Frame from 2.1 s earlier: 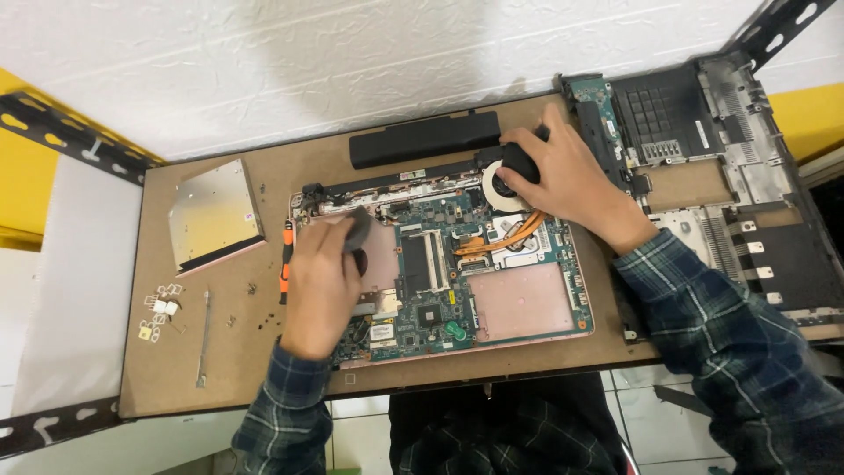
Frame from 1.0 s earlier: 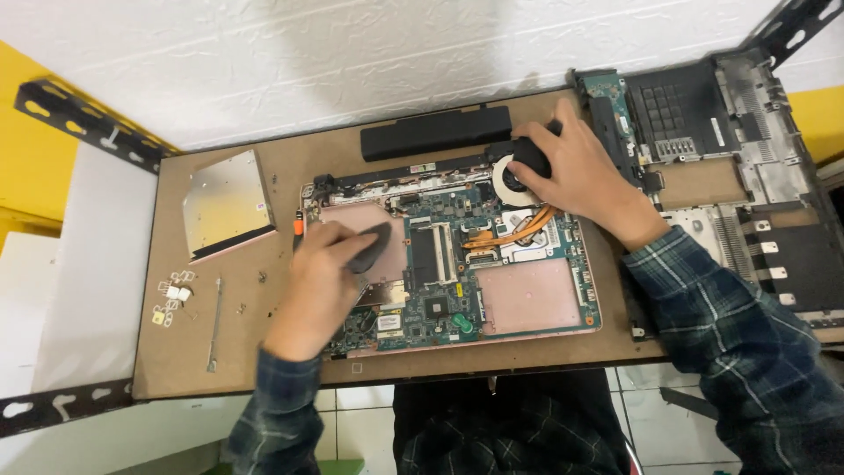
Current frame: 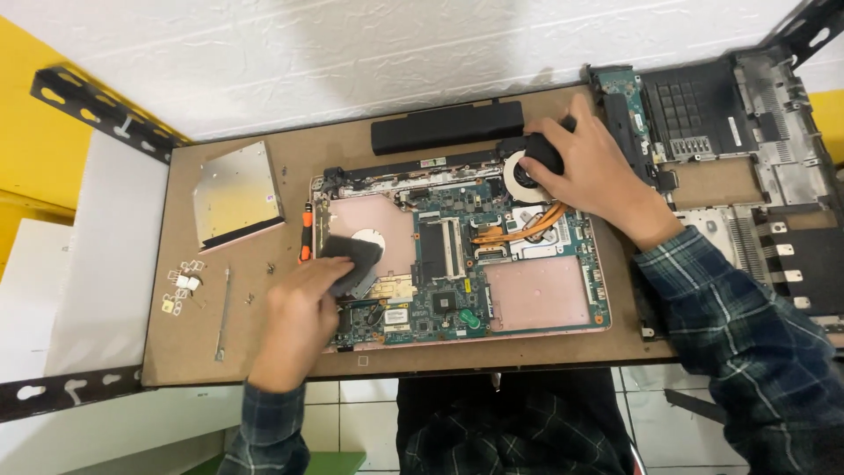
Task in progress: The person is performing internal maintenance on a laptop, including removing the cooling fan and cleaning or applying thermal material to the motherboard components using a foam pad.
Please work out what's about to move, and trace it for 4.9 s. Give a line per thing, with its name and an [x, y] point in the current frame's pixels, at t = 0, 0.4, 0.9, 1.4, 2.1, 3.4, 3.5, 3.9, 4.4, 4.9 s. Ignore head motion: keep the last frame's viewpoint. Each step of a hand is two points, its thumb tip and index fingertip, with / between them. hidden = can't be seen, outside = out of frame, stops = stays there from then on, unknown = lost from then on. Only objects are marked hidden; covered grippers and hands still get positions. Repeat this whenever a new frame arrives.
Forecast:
dark grey square foam pad: [348, 263] [330, 270] [379, 228] [375, 225] [375, 225] [348, 232] [351, 240] [358, 232] [343, 217] [359, 224]
small flat silver-grey strip: [365, 285] [365, 285] [365, 285] [351, 283] [260, 305] [281, 333] stops
left hand: [314, 291]/[346, 263] [304, 291]/[321, 262] [357, 257]/[334, 243] [362, 289]/[356, 288] [267, 314]/[262, 303] [333, 250]/[349, 243] [345, 264]/[367, 258] [364, 253]/[368, 243] [347, 242]/[358, 236] [358, 251]/[373, 243]

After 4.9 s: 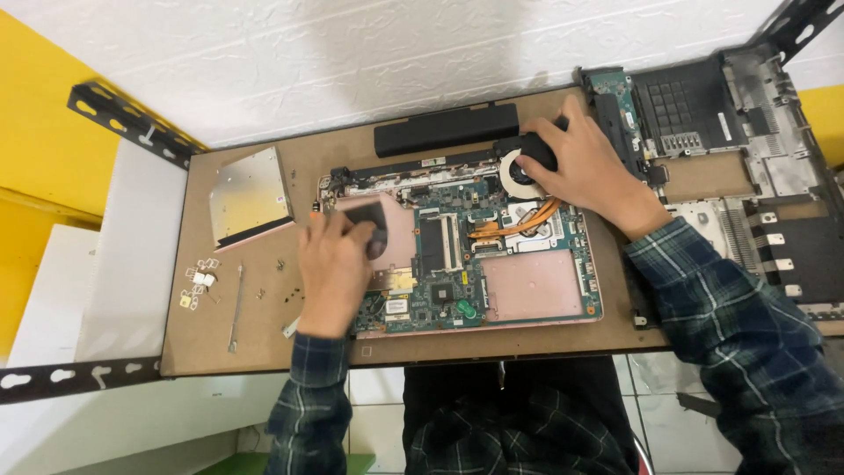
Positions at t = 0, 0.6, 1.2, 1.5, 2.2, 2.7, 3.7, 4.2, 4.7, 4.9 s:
dark grey square foam pad: [364, 223] [356, 219] hidden hidden hidden [352, 267] [339, 258] [350, 269] stops
left hand: [362, 248]/[376, 240] [355, 235]/[363, 231] [344, 252]/[356, 237] [358, 253]/[374, 235] [361, 249]/[381, 237] [379, 235]/[373, 235] [374, 229]/[370, 225] [370, 239]/[375, 235] [371, 234]/[378, 232] [369, 232]/[376, 233]

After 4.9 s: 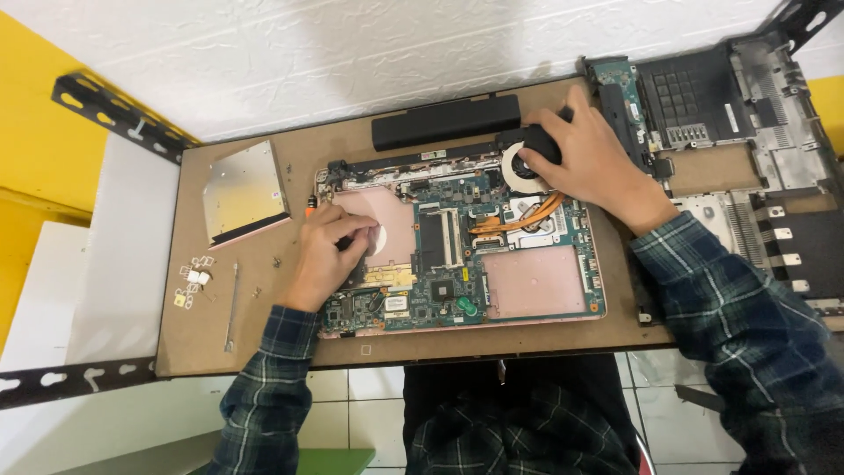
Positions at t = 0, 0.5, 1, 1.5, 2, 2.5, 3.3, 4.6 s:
dark grey square foam pad: [351, 264] [349, 262] [350, 264] [350, 262] [350, 263] [350, 260] [352, 245] [350, 247]

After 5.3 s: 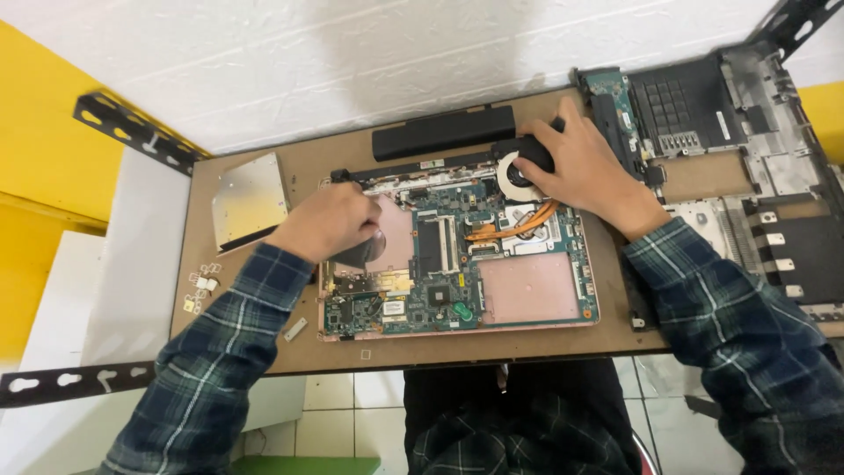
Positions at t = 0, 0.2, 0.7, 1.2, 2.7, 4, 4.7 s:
dark grey square foam pad: [352, 252] [353, 253] [353, 245] [353, 245] [351, 229] [423, 234] [319, 280]
left hand: [372, 231]/[364, 230] [374, 229]/[366, 227] [373, 226]/[369, 225] [373, 227]/[368, 226] [356, 236]/[372, 228] [431, 264]/[435, 241] [287, 300]/[283, 291]

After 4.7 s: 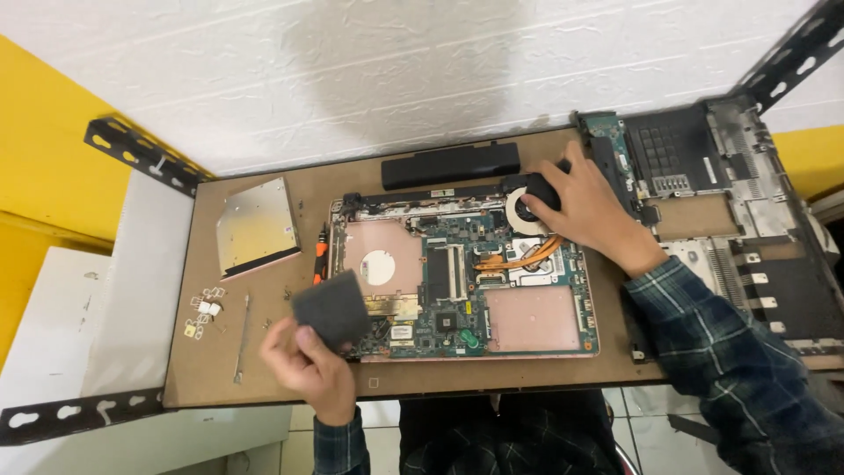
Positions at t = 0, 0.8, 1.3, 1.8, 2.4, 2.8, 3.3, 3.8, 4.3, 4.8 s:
dark grey square foam pad: [331, 311] [353, 304] [350, 305] [342, 301] [316, 298] [310, 301] [316, 298] [317, 302] [349, 297] [535, 310]
black flexible foam sheet: [545, 190] [545, 189] [550, 185] [565, 190] [542, 195] [542, 195] [542, 180] [573, 151] [534, 183] [534, 188]
left hand: [300, 332]/[294, 321] [324, 319]/[339, 305] [324, 319]/[339, 304] [318, 317]/[329, 302] [320, 318]/[303, 304] [316, 318]/[299, 306] [319, 317]/[309, 306] [319, 318]/[308, 307] [351, 314]/[320, 305] [538, 318]/[533, 302]
right hand: [524, 198]/[529, 169] [526, 197]/[528, 167] [538, 181]/[537, 154] [583, 159]/[597, 125] [540, 213]/[556, 130] [567, 169]/[553, 157] [558, 162]/[565, 140] [585, 143]/[603, 124] [542, 190]/[537, 176] [541, 200]/[535, 183]

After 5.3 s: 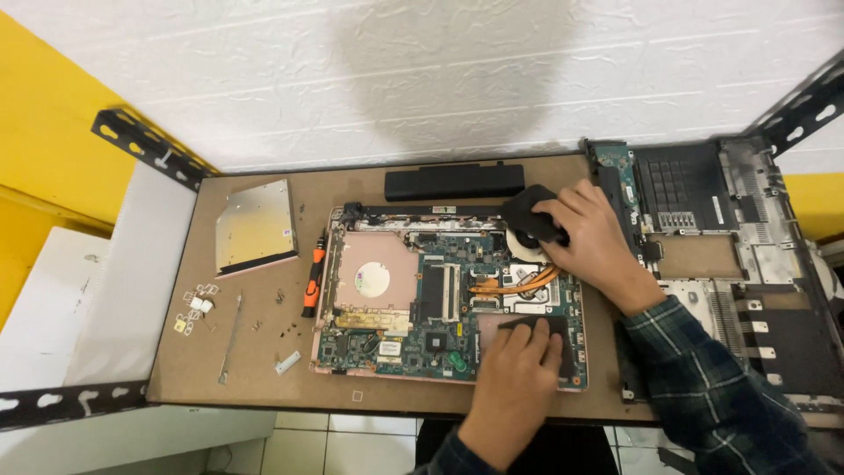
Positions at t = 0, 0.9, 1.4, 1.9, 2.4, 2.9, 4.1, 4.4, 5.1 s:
dark grey square foam pad: [534, 338] [495, 363] [269, 343] [259, 348] [358, 338] [401, 349] [331, 352] [338, 345] [373, 325]
left hand: [559, 365]/[558, 340] [505, 376]/[503, 383] [275, 359]/[260, 357] [261, 368]/[223, 368] [335, 374]/[344, 345] [391, 385]/[406, 341] [315, 412]/[324, 350] [328, 392]/[336, 338] [368, 337]/[373, 336]

